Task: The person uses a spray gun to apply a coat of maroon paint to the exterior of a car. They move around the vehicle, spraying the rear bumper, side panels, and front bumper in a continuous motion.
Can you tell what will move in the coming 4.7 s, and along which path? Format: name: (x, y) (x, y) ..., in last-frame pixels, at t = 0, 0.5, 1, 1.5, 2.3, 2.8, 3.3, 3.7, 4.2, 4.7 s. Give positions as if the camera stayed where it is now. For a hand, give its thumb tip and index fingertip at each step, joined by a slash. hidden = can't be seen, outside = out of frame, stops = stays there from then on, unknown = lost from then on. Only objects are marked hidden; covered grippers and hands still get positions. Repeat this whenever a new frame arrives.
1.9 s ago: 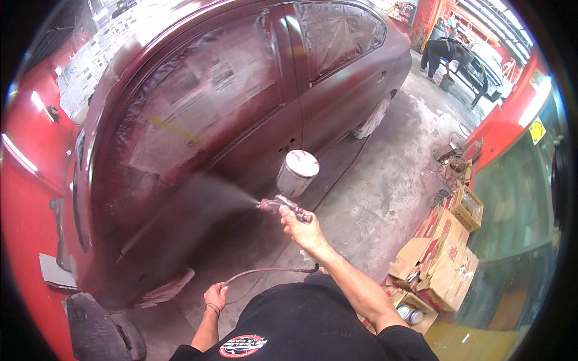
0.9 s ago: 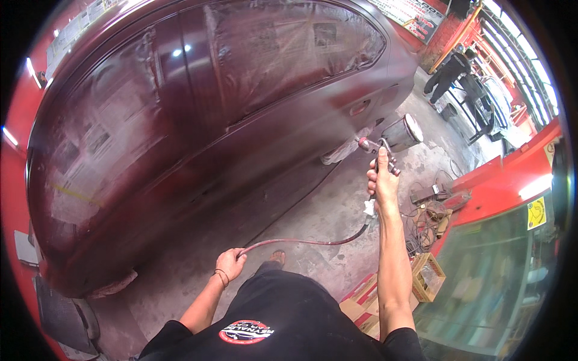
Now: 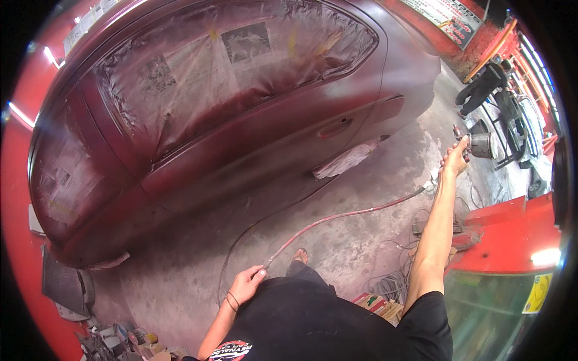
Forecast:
metal spray gun with paint cup: (470, 144) (318, 185) (233, 261) (418, 184) (314, 220) (274, 256) (380, 208) (427, 186) (462, 160) (450, 165)
long reddish air hose: (341, 215) (262, 263) (242, 297) (320, 247) (261, 271) (245, 296) (307, 250) (345, 225) (385, 202) (407, 201)
left hand: (262, 273)/(262, 269) (227, 308)/(228, 306) (222, 327)/(221, 324) (269, 278)/(266, 274) (231, 301)/(228, 299) (224, 310)/(218, 307) (273, 259)/(267, 257) (308, 230)/(302, 229) (352, 207)/(344, 208) (395, 201)/(386, 197)
right hand: (464, 137)/(453, 146) (308, 201)/(302, 206) (234, 282)/(233, 281) (416, 189)/(401, 200) (308, 237)/(303, 240) (275, 270)/(272, 271) (378, 215)/(367, 220) (426, 191)/(415, 198) (463, 164)/(453, 170) (451, 168)/(444, 173)

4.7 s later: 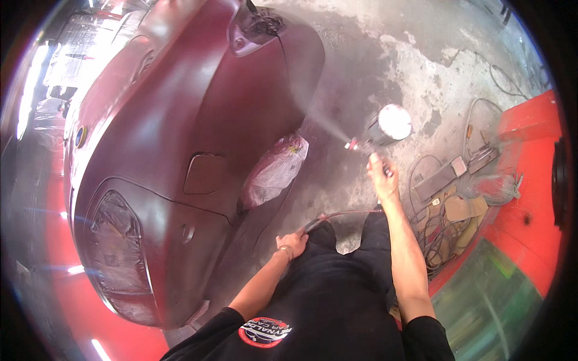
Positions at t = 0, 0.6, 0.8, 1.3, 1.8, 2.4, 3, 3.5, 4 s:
metal spray gun with paint cup: (376, 142) (402, 113) (410, 109) (377, 139) (392, 110) (380, 99) (367, 95) (388, 41) (373, 2)
long reddish air hose: (343, 213) (369, 192) (370, 186) (364, 198) (366, 176) (372, 168) (376, 159) (381, 117) (393, 83)
left hand: (306, 237)/(302, 229) (342, 215)/(337, 204) (340, 212)/(339, 201) (340, 211)/(341, 204) (339, 204)/(339, 197) (342, 202)/(342, 194) (348, 173)/(347, 167) (362, 148)/(355, 144) (380, 119)/(374, 124)
right hand: (372, 157)/(369, 164) (406, 124)/(396, 132) (413, 118)/(399, 125) (380, 148)/(377, 152) (394, 117)/(385, 125) (383, 105)/(377, 115) (372, 95)/(373, 109) (391, 43)/(391, 55) (376, 3)/(383, 15)

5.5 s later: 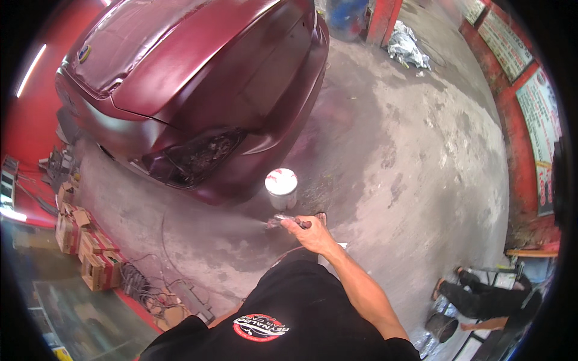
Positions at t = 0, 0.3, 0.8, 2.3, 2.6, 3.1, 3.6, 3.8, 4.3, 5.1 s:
metal spray gun with paint cup: (283, 208) (331, 133) (371, 59) (380, 23) (394, 35) (339, 142) (363, 55) (381, 32) (373, 71) (370, 112)
long reddish air hose: (287, 254) (324, 221) (337, 153) (350, 126) (357, 131) (357, 233) (366, 160) (374, 120) (374, 166) (384, 189)
left hand: (263, 287)/(264, 287) (288, 263)/(289, 264) (314, 205)/(311, 207) (362, 195)/(358, 194) (365, 197)/(360, 195) (377, 273)/(376, 272) (381, 210)/(376, 211) (390, 170)/(383, 171) (403, 214)/(397, 215) (400, 208)/(392, 212)
right hand: (285, 222)/(295, 235) (329, 144)/(334, 161) (367, 62)/(370, 75) (380, 25)/(375, 38) (390, 34)/(386, 46) (351, 147)/(350, 155) (365, 60)/(367, 72) (378, 33)/(378, 44) (373, 77)/(373, 88) (376, 116)/(376, 126)

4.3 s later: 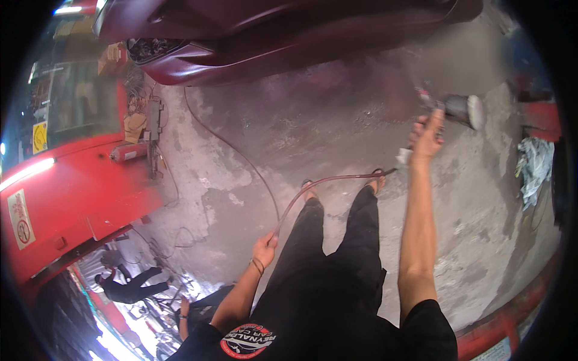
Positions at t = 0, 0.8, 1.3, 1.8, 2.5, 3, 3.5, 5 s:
metal spray gun with paint cup: (448, 107) (388, 137) (500, 134) (397, 126) (409, 118) (427, 127) (381, 106) (520, 84)
long reddish air hose: (330, 178) (316, 202) (387, 169) (334, 196) (334, 163) (339, 158) (312, 178) (416, 153)
left hand: (275, 239)/(277, 233) (290, 233)/(285, 225) (331, 216)/(328, 203) (302, 233)/(296, 219) (299, 204)/(296, 191) (305, 199)/(303, 185) (296, 198)/(294, 185) (361, 168)/(344, 169)
right hand: (436, 113)/(420, 123) (381, 149)/(371, 155) (498, 136)/(484, 135) (396, 135)/(386, 142) (408, 124)/(396, 123) (426, 131)/(415, 126) (380, 112)/(369, 118) (524, 94)/(514, 109)

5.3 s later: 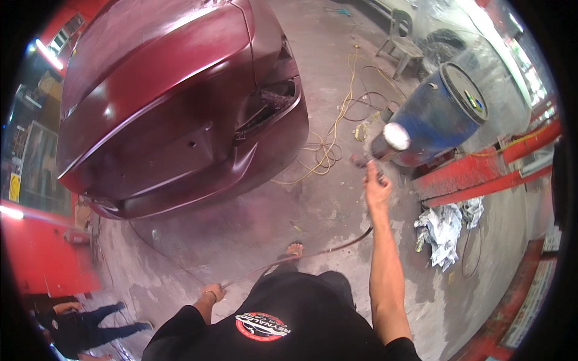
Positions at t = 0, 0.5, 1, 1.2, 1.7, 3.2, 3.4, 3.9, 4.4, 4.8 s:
metal spray gun with paint cup: (377, 153) (356, 177) (390, 143) (386, 156) (379, 158) (355, 147) (354, 118) (358, 80) (364, 74) (370, 43)
long reddish air hose: (298, 258) (314, 260) (351, 247) (352, 258) (338, 224) (350, 207) (352, 193) (349, 158) (364, 156) (350, 136)
left hand: (226, 291)/(220, 290) (309, 331)/(304, 336) (367, 334)/(364, 338) (366, 324)/(363, 328) (351, 261)/(345, 264) (343, 230)/(338, 235) (346, 226)/(343, 232) (361, 196)/(360, 201) (361, 196)/(357, 201) (359, 187)/(359, 187)
right hand: (369, 164)/(365, 185) (360, 189)/(364, 199) (389, 151)/(385, 163) (388, 165)/(388, 177) (383, 166)/(377, 175) (363, 149)/(365, 157) (358, 122)/(363, 133) (360, 84)/(364, 95) (371, 78)/(375, 87) (371, 48)/(374, 58)

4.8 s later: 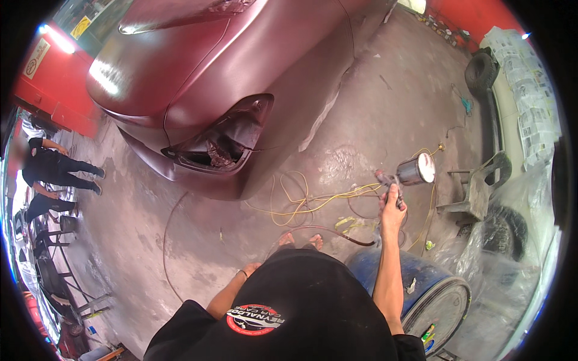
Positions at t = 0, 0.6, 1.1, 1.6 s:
metal spray gun with paint cup: (400, 178) (398, 154) (443, 88) (396, 134)
long reddish air hose: (312, 227) (327, 225) (359, 181) (332, 203)
left hand: (264, 268)/(267, 267) (268, 258)/(268, 259) (303, 231)/(301, 230) (297, 250)/(297, 250)
right hand: (391, 186)/(384, 197) (396, 165)/(390, 181) (440, 91)/(434, 105) (396, 153)/(395, 164)

